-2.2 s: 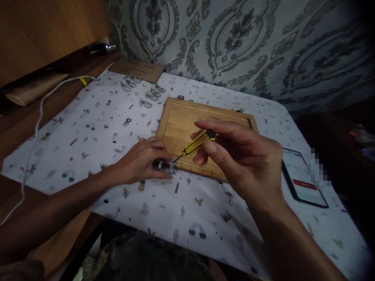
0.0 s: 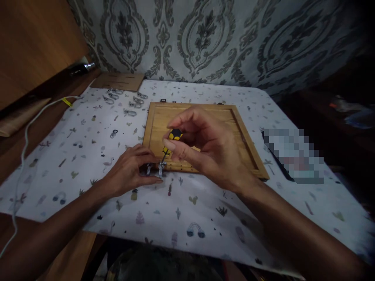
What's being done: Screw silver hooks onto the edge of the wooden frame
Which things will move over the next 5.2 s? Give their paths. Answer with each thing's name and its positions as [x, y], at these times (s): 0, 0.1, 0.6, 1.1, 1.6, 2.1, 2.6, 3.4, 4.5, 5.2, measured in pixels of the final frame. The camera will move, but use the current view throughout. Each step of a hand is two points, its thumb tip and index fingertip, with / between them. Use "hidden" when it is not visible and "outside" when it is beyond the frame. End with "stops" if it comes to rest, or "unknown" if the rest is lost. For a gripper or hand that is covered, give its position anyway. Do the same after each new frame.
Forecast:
yellow and black screwdriver: [169, 146] [167, 142] [170, 141] [179, 140] [176, 144] [175, 147] [177, 147] [182, 140] [171, 142] [169, 142]
right hand: [161, 146]/[168, 132] [162, 143]/[160, 132] [164, 142]/[162, 134] [167, 136]/[180, 135] [167, 138]/[178, 142] [167, 146]/[171, 142] [167, 145]/[178, 144] [169, 131]/[190, 133] [165, 141]/[166, 136] [168, 138]/[151, 124]

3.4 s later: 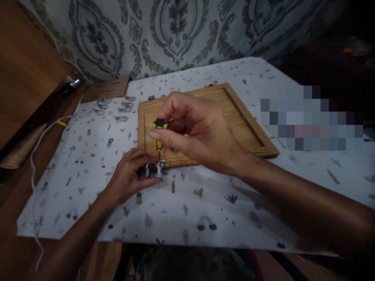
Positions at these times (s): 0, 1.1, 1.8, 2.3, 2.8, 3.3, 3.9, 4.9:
yellow and black screwdriver: [160, 138] [150, 143] [148, 143] [137, 144] [143, 142] [145, 143] [144, 143] [150, 143]
right hand: [144, 132]/[167, 129] [143, 144]/[145, 138] [146, 140]/[125, 129] [137, 140]/[115, 142] [129, 149]/[147, 131] [133, 147]/[144, 141] [126, 153]/[147, 141] [138, 147]/[149, 140]

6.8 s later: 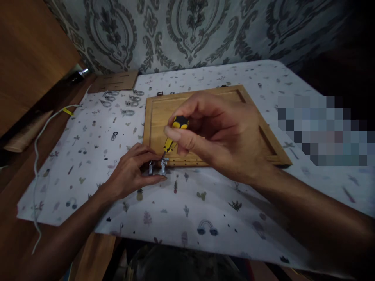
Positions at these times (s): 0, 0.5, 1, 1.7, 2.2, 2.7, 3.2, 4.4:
right hand: [160, 135]/[180, 134] [157, 136]/[177, 133] [155, 141]/[175, 137] [155, 143]/[175, 136] [155, 163]/[170, 137] [152, 157]/[151, 136] [155, 151]/[151, 136] [154, 148]/[161, 138]

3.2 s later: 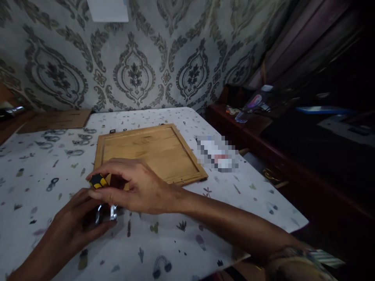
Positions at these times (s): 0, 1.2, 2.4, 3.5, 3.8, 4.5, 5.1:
yellow and black screwdriver: [102, 186] [100, 186] [103, 182] [101, 186] [103, 186] [107, 180] [105, 185]
right hand: [83, 201]/[86, 184] [85, 197]/[94, 185] [92, 184]/[102, 182] [90, 191]/[89, 187] [89, 191]/[104, 186] [97, 178]/[108, 177] [90, 190]/[102, 181]

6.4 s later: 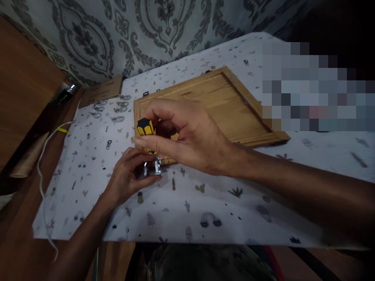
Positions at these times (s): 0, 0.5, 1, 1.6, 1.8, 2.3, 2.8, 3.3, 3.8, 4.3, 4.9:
yellow and black screwdriver: [148, 136] [148, 138] [148, 145] [146, 144] [146, 144] [150, 135] [147, 138] [146, 138] [145, 138] [142, 142] [140, 142]
left hand: [160, 175]/[157, 161] [160, 174]/[157, 162] [160, 174]/[154, 161] [159, 174]/[156, 161] [160, 174]/[156, 162] [160, 174]/[157, 160] [160, 174]/[157, 159] [144, 154]/[144, 135] [142, 137]/[151, 122] [136, 133]/[142, 123] [136, 134]/[143, 126]
right hand: [131, 137]/[150, 137] [130, 140]/[152, 140] [125, 148]/[159, 143] [133, 149]/[151, 149] [128, 150]/[152, 149] [134, 138]/[155, 140] [135, 143]/[156, 144] [133, 140]/[155, 144] [138, 143]/[149, 147] [169, 154]/[168, 158] [163, 159]/[161, 163]

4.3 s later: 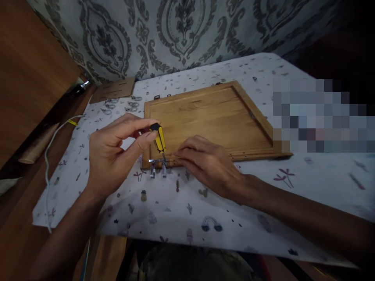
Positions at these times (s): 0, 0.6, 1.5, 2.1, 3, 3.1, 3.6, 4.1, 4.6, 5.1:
yellow and black screwdriver: [160, 141] [159, 142] [158, 142] [159, 143] [143, 141] [148, 142] [150, 142] [151, 142] stops
left hand: [155, 133]/[163, 125] [156, 134]/[164, 127] [154, 135]/[164, 124] [153, 135]/[162, 124] [127, 128]/[132, 118] [135, 130]/[137, 121] [140, 133]/[142, 123] [140, 133]/[142, 123] [143, 139]/[149, 118] [140, 139]/[149, 123]
right hand: [178, 156]/[175, 160] [169, 160]/[167, 165] [169, 160]/[169, 165] [174, 163]/[171, 164] [175, 165]/[172, 164] stops

